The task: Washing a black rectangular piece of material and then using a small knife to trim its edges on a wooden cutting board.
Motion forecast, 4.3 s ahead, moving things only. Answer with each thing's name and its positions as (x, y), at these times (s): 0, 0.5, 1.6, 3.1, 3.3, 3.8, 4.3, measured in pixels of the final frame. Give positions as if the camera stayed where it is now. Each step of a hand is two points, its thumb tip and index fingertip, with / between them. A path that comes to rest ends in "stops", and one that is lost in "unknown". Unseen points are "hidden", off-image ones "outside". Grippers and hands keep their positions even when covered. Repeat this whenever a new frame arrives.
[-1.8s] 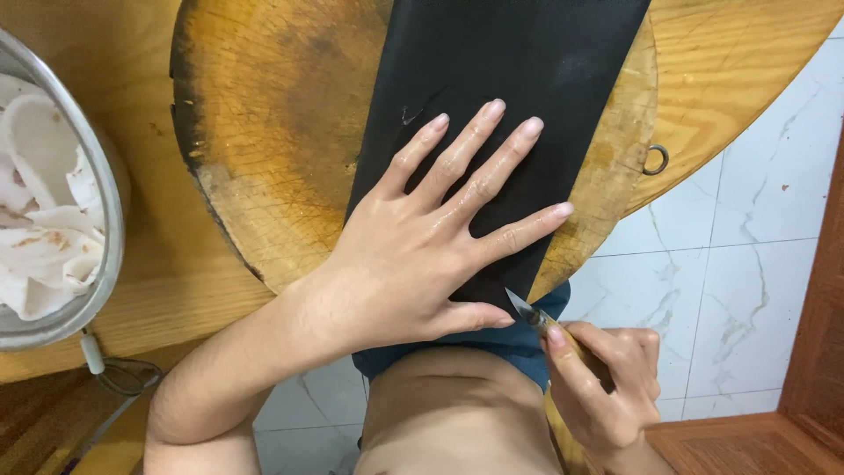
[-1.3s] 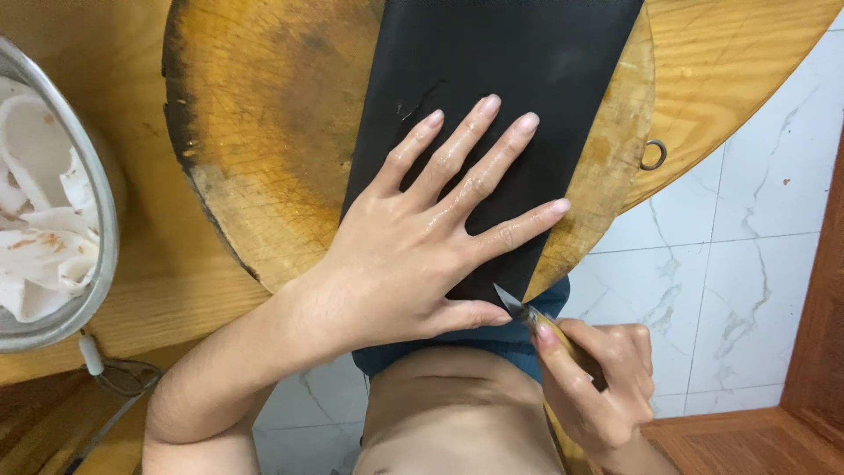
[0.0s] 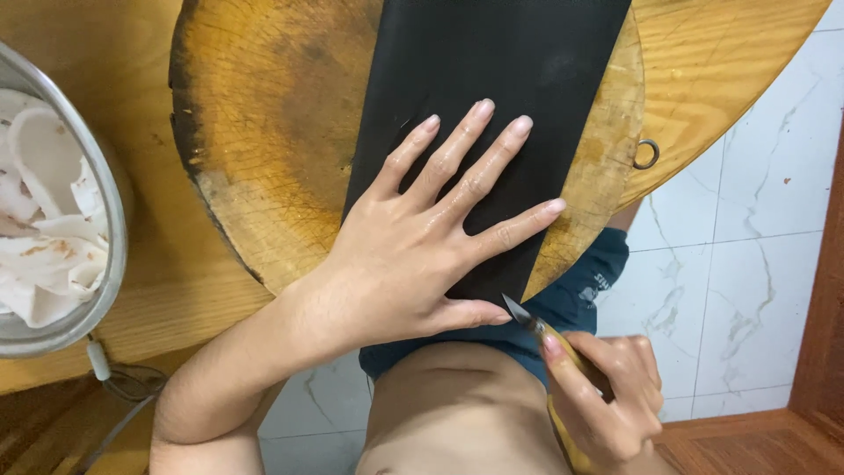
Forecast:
small knife with wooden handle: (557, 340) (551, 337) (554, 330) (559, 336) (561, 359) (559, 335) (559, 357)

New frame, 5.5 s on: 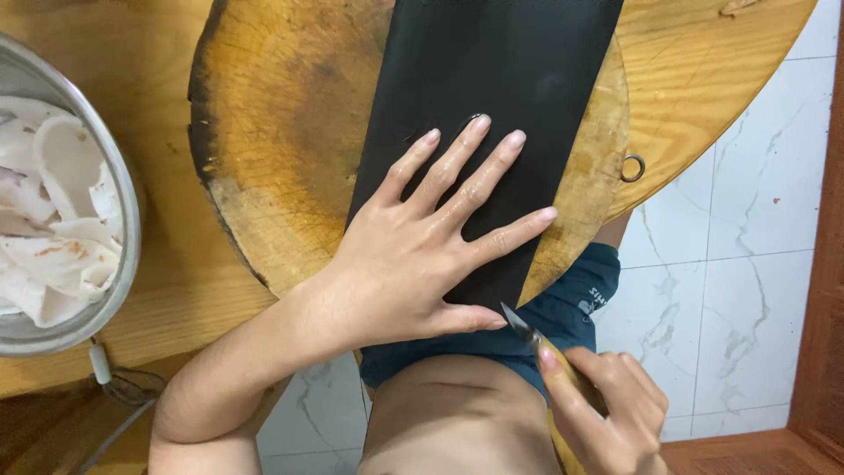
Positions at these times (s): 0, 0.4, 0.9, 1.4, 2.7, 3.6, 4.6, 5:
small knife with wooden handle: (554, 354) (555, 355) (552, 337) (567, 354) (540, 349) (541, 347) (541, 333) (540, 336)
right hand: (549, 347)/(542, 349) (555, 351)/(543, 353) (548, 344)/(542, 342) (572, 360)/(568, 353) (536, 350)/(540, 329) (537, 349)/(540, 324) stops

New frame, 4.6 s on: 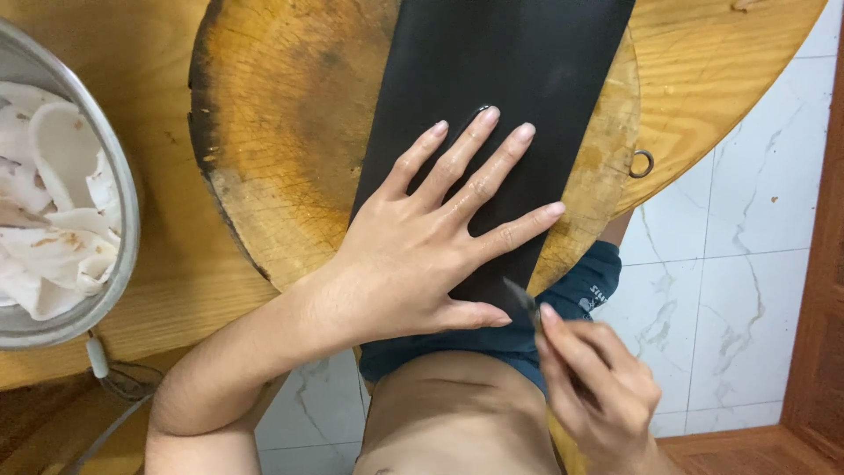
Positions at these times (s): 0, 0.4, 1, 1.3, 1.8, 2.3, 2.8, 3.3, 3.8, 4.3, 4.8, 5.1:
small knife with wooden handle: (545, 329) (544, 332) (544, 331) (545, 330) (544, 328) (540, 350) (543, 327) (542, 339) (541, 336) (545, 322) (542, 349) (538, 355)

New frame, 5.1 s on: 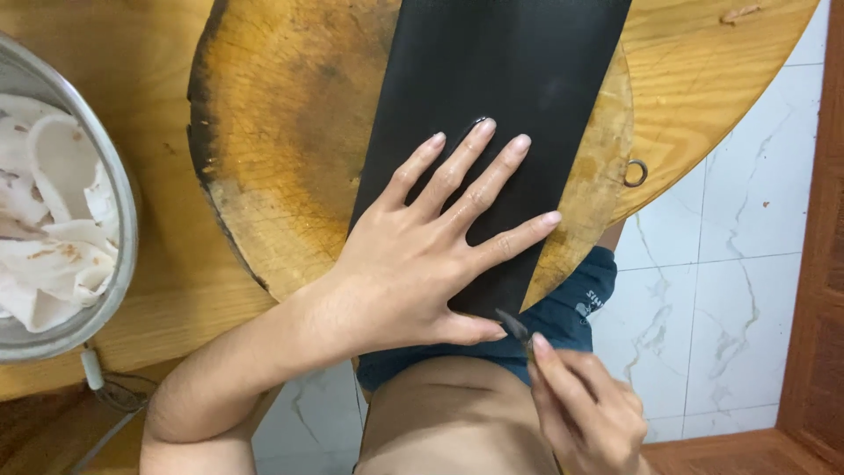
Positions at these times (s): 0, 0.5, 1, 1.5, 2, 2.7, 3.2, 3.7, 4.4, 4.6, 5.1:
small knife with wooden handle: (538, 359) (546, 337) (543, 331) (540, 355) (574, 348) (550, 341) (548, 350) (552, 335) (551, 350) (554, 342) (559, 329)
right hand: (536, 356)/(542, 332) (543, 342)/(549, 320) (539, 344)/(545, 319) (537, 352)/(544, 331) (573, 351)/(577, 321) (553, 339)/(539, 334) (552, 347)/(537, 337) (558, 342)/(541, 331) (556, 350)/(540, 341) (557, 340)/(543, 332) (558, 334)/(544, 327)

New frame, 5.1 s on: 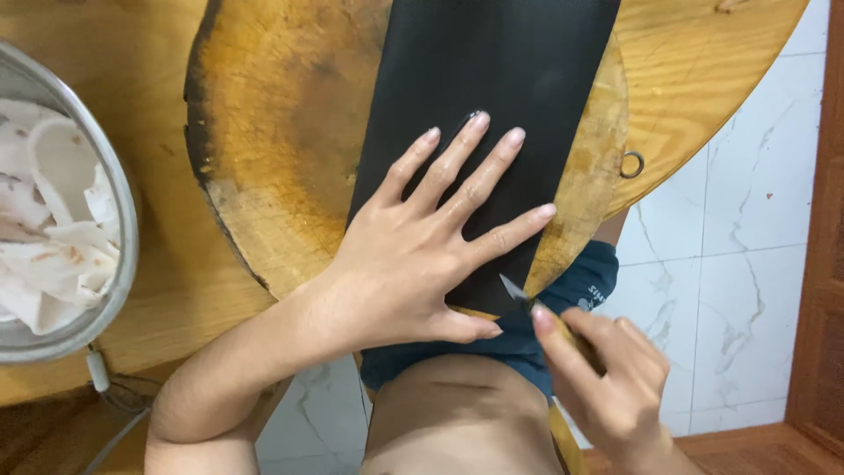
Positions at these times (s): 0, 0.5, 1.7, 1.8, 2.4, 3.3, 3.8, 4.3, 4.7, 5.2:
small knife with wooden handle: (554, 322) (552, 326) (549, 336) (544, 346) (555, 322) (542, 345) (544, 338) (548, 332) (543, 348) (539, 348)
right hand: (553, 326)/(538, 319) (554, 338)/(536, 327) (550, 338)/(537, 328) (543, 348)/(532, 339) (557, 339)/(539, 323) (544, 351)/(533, 333) (548, 344)/(534, 330) (552, 337)/(537, 325) (552, 346)/(534, 333) (544, 349)/(532, 336)

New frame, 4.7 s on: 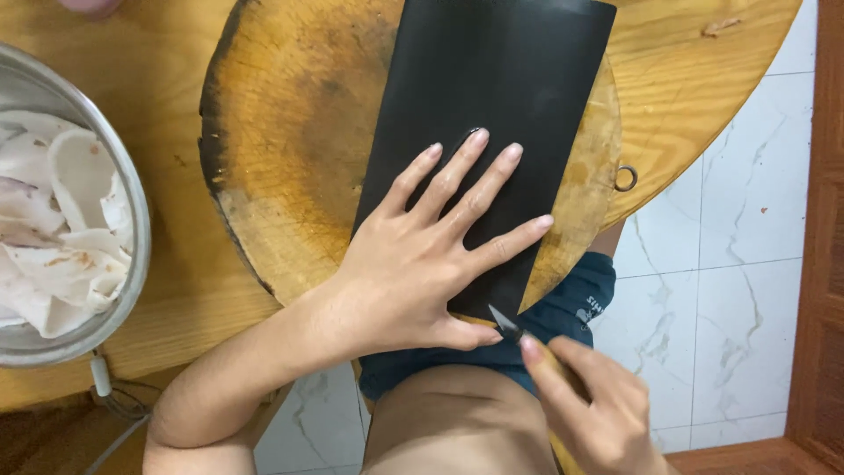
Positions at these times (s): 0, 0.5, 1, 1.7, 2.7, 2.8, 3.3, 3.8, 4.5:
small knife with wooden handle: (542, 352) (538, 352) (535, 353) (537, 351) (533, 354) (551, 333) (543, 339) (555, 341) (545, 332)
left hand: (493, 330)/(552, 217) (497, 330)/(552, 213) (496, 331)/(552, 216) (494, 336)/(551, 217) (496, 332)/(550, 214) (490, 339)/(551, 215) (491, 338)/(550, 217) (492, 363)/(549, 217) (493, 353)/(551, 217)
right hand: (550, 351)/(533, 337) (543, 354)/(531, 340) (545, 361)/(529, 339) (544, 359)/(531, 338) (534, 362)/(525, 344) (548, 353)/(534, 333) (546, 347)/(531, 336) (566, 353)/(549, 321) (541, 349)/(541, 324)

